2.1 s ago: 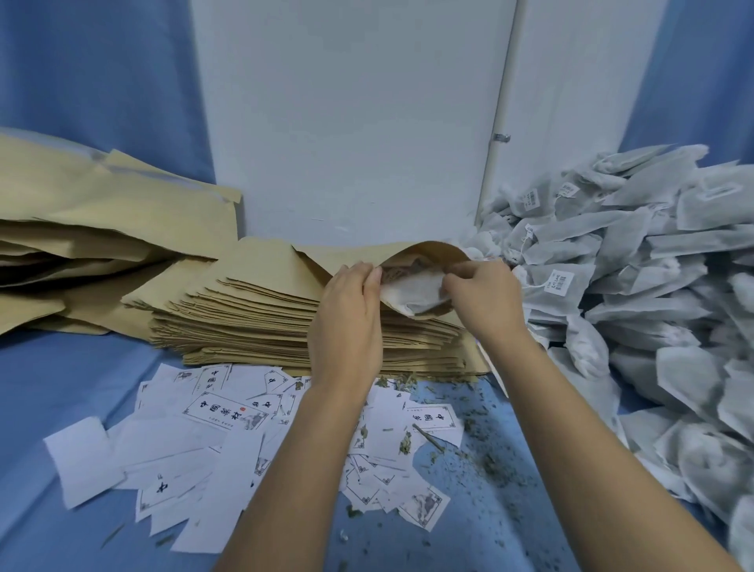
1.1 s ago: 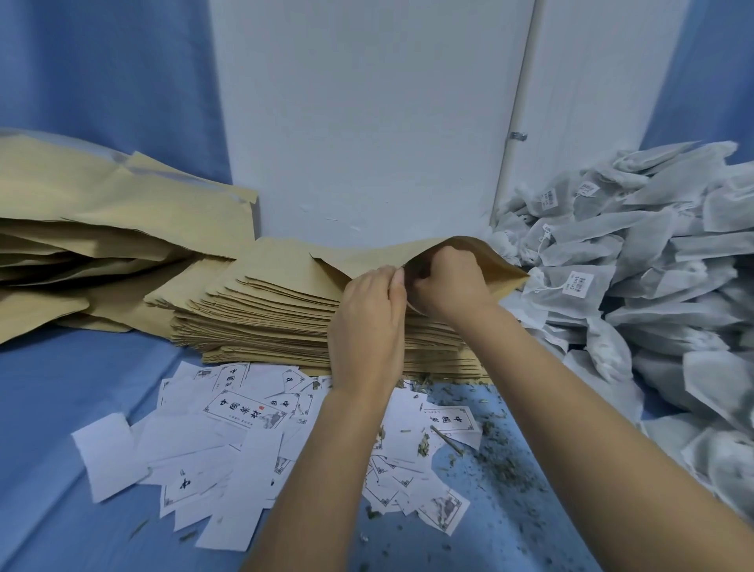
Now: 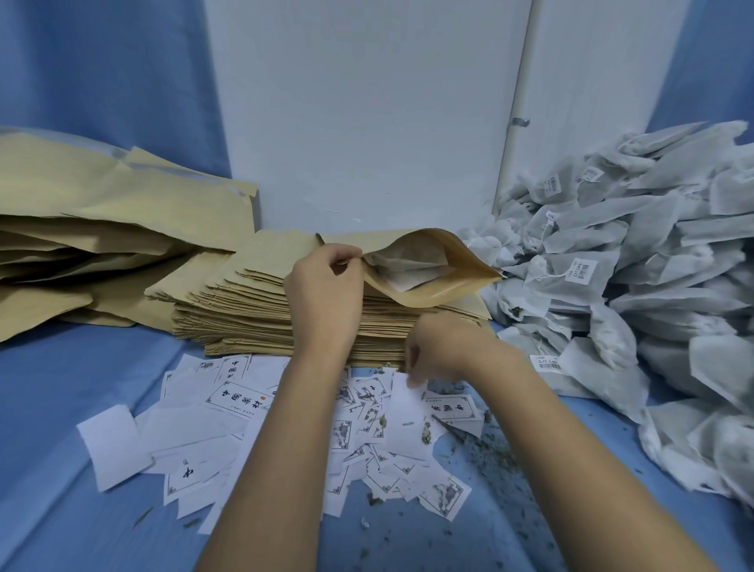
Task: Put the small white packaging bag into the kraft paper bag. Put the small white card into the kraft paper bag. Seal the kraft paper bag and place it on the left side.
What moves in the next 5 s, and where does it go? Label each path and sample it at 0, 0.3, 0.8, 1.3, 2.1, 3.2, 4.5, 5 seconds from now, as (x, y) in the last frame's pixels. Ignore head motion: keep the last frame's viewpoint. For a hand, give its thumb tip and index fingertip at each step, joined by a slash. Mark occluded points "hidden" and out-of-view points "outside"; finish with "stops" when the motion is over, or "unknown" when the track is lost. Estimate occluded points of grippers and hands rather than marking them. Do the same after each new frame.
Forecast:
kraft paper bag: (406, 262) (391, 252) (391, 261) (397, 257) (402, 267) (406, 269) (368, 269) (357, 267)
small white card: (408, 413) (391, 322) (420, 245) hidden hidden hidden hidden hidden
left hand: (351, 256)/(363, 248) (351, 258)/(363, 254) (353, 261)/(365, 260) (351, 255)/(367, 254) (355, 272)/(345, 270) (365, 287)/(363, 301) stops
right hand: (408, 382)/(411, 373) (420, 292)/(418, 294) (458, 243)/(438, 236) (417, 290)/(400, 296) (353, 276)/(344, 324) (394, 288)/(404, 302) (376, 295)/(379, 312) (391, 296)/(397, 305)

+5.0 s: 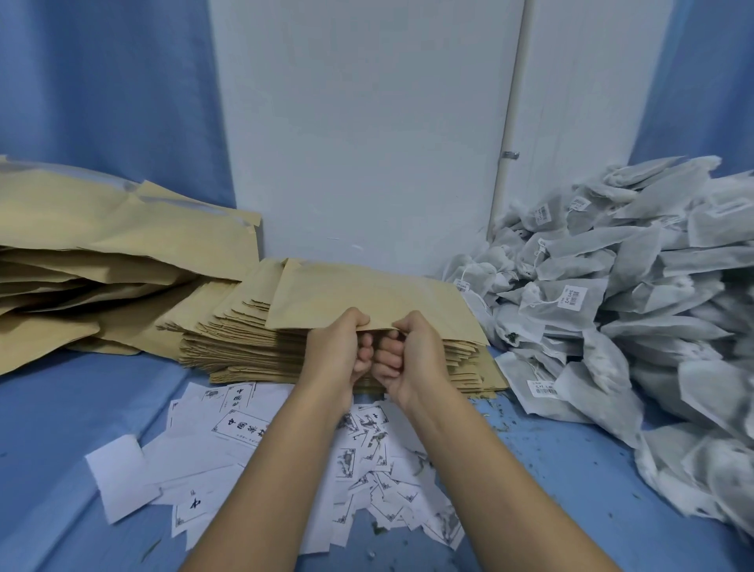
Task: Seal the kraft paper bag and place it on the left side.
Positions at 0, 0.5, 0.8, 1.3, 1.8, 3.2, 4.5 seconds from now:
kraft paper bag: (359, 297) (317, 294) (307, 293) (296, 290) (350, 297) (119, 142) (94, 199)
kraft paper bag: hidden (430, 307) (430, 307) (430, 307) (430, 307) (430, 307) (395, 308)
left hand: (367, 320)/(366, 328) (358, 319)/(356, 330) (360, 324)/(358, 336) (361, 328)/(360, 342) (328, 315)/(327, 323) (119, 173)/(123, 167) (240, 279)/(249, 270)
right hand: (392, 324)/(398, 334) (374, 326)/(381, 335) (371, 330)/(373, 345) (372, 329)/(374, 344) (403, 322)/(408, 334) (199, 200)/(202, 191) (282, 309)/(315, 302)

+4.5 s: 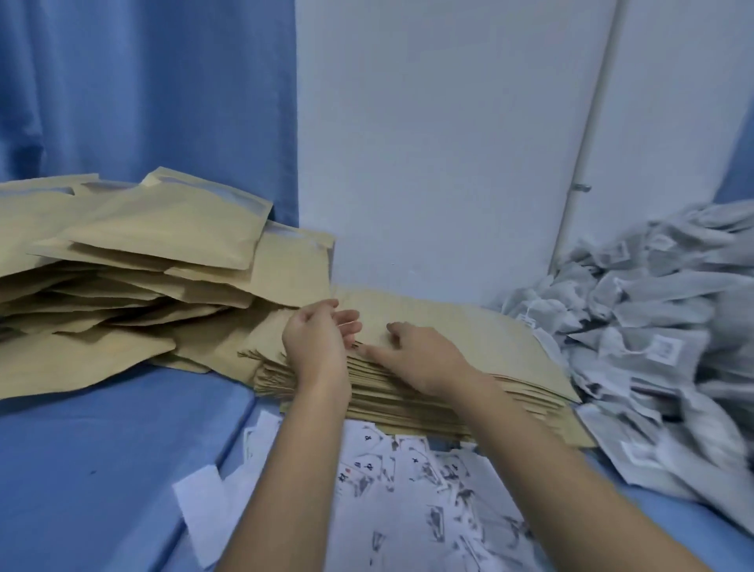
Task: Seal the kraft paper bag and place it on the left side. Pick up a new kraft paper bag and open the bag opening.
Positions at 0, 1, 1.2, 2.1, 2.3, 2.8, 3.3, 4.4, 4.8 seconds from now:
kraft paper bag: (454, 340) (412, 298) (406, 323) (418, 320) (423, 321) (432, 328) (434, 261) (446, 330) (448, 333)
left hand: (325, 312)/(335, 304) (460, 358)/(480, 327) (469, 368)/(480, 355) (452, 349)/(449, 343) (441, 370)/(457, 345) (391, 364)/(394, 334) (405, 342)/(417, 327) (441, 327)/(448, 304) (440, 328)/(450, 295)
right hand: (360, 343)/(387, 335) (477, 351)/(479, 347) (475, 362)/(473, 355) (458, 376)/(473, 371) (472, 356)/(460, 345) (507, 353)/(505, 342) (487, 366)/(437, 316) (524, 335)/(529, 302) (557, 342)/(567, 302)

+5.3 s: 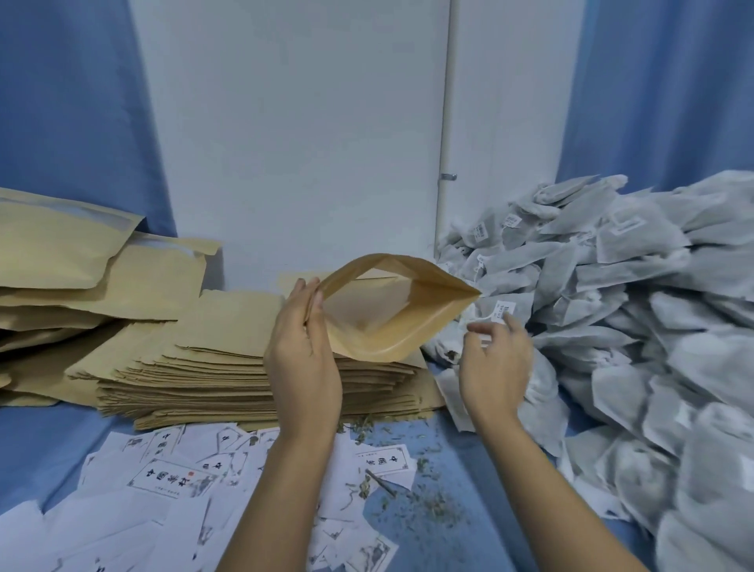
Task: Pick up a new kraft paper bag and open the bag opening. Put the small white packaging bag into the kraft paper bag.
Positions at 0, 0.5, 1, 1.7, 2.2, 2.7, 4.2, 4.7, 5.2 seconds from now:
kraft paper bag: (383, 307) (394, 309) (388, 307) (376, 339) (377, 321) (394, 334) (357, 315) (349, 327) (338, 317)
pair of small white sachets: (542, 399) (529, 373) (509, 353) (434, 328) (391, 331) (389, 325) (343, 307) (345, 323) hidden
small white sachet: (454, 397) (454, 397) (454, 397) (454, 397) (454, 397) (454, 397) (441, 370) (406, 336) (355, 346)
left hand: (318, 299)/(312, 272) (321, 302)/(324, 290) (312, 299)/(319, 289) (353, 320)/(354, 299) (351, 304)/(365, 302) (341, 310)/(343, 296) (292, 307)/(288, 290) (318, 320)/(319, 303) (325, 320)/(327, 305)
right hand: (474, 335)/(471, 325) (500, 388)/(511, 365) (500, 370)/(501, 350) (474, 313)/(452, 318) (420, 341)/(409, 315) (482, 330)/(479, 357) (455, 340)/(431, 321) (429, 314)/(406, 312) (361, 316)/(346, 324)

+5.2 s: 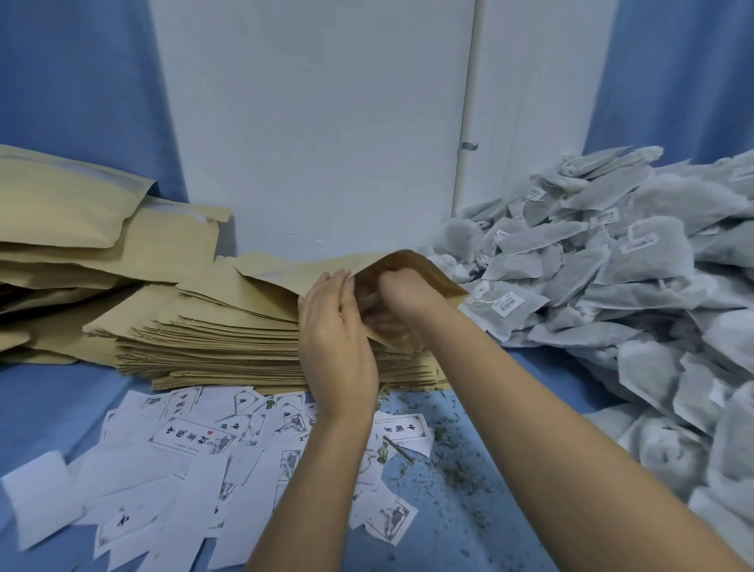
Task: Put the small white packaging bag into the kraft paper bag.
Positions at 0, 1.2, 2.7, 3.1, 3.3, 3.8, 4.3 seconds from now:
kraft paper bag: (359, 281) (386, 294) (362, 287) (376, 277) (376, 276) (372, 278) (377, 287)
small white sachet: (500, 309) (497, 310) (407, 297) (384, 305) (375, 308) (374, 303) (372, 297)
left hand: (347, 283)/(348, 268) (342, 273)/(346, 264) (348, 282)/(355, 272) (362, 276)/(365, 265) (350, 272)/(359, 263) (343, 271)/(355, 263) (320, 272)/(324, 270)
right hand: (380, 283)/(364, 292) (510, 329)/(506, 312) (419, 289)/(409, 283) (384, 275)/(386, 276) (376, 277)/(390, 279) (369, 280)/(362, 289) (351, 425)/(335, 391)

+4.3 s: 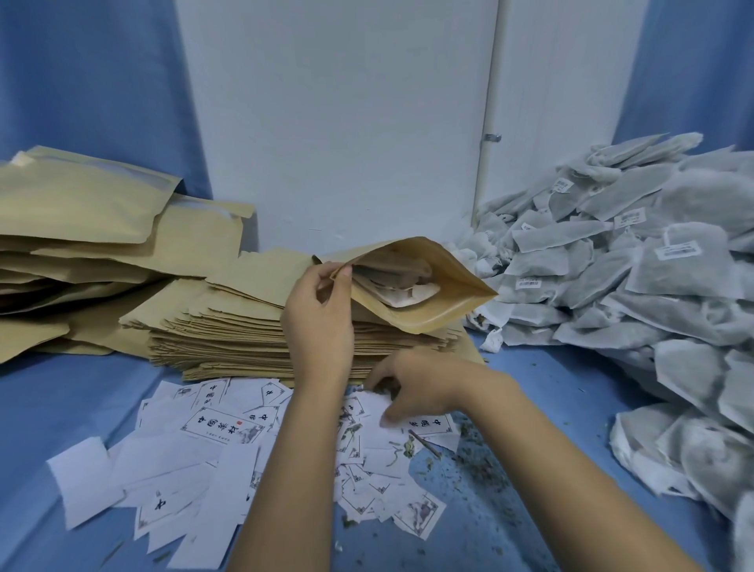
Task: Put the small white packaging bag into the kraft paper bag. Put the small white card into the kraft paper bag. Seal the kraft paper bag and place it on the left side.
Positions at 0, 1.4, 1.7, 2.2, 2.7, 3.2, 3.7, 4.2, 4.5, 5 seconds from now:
kraft paper bag: (403, 281) (403, 277) (401, 278) (397, 293) (398, 279) (393, 276) (399, 295) (398, 297) stops
small white sachet: (401, 289) (399, 289) (393, 290) (401, 296) (380, 291) (395, 294) (411, 297) hidden hidden hidden
small white card: (377, 419) (374, 390) (384, 393) (402, 270) (386, 283) hidden hidden hidden hidden hidden
left hand: (346, 265)/(349, 263) (338, 269)/(347, 273) (338, 269)/(348, 276) (335, 272)/(345, 275) (337, 270)/(350, 275) (331, 274)/(336, 270) (350, 308)/(344, 313) (357, 323)/(350, 330) (349, 318)/(339, 330) (351, 321)/(346, 335)
right hand: (376, 419)/(359, 384) (372, 363)/(369, 367) (394, 343)/(375, 351) (438, 267)/(433, 268) (414, 304)/(402, 306) (371, 291)/(380, 296) (349, 296)/(342, 328) (358, 324)/(354, 324) (362, 323)/(370, 332) (379, 320)/(383, 333)

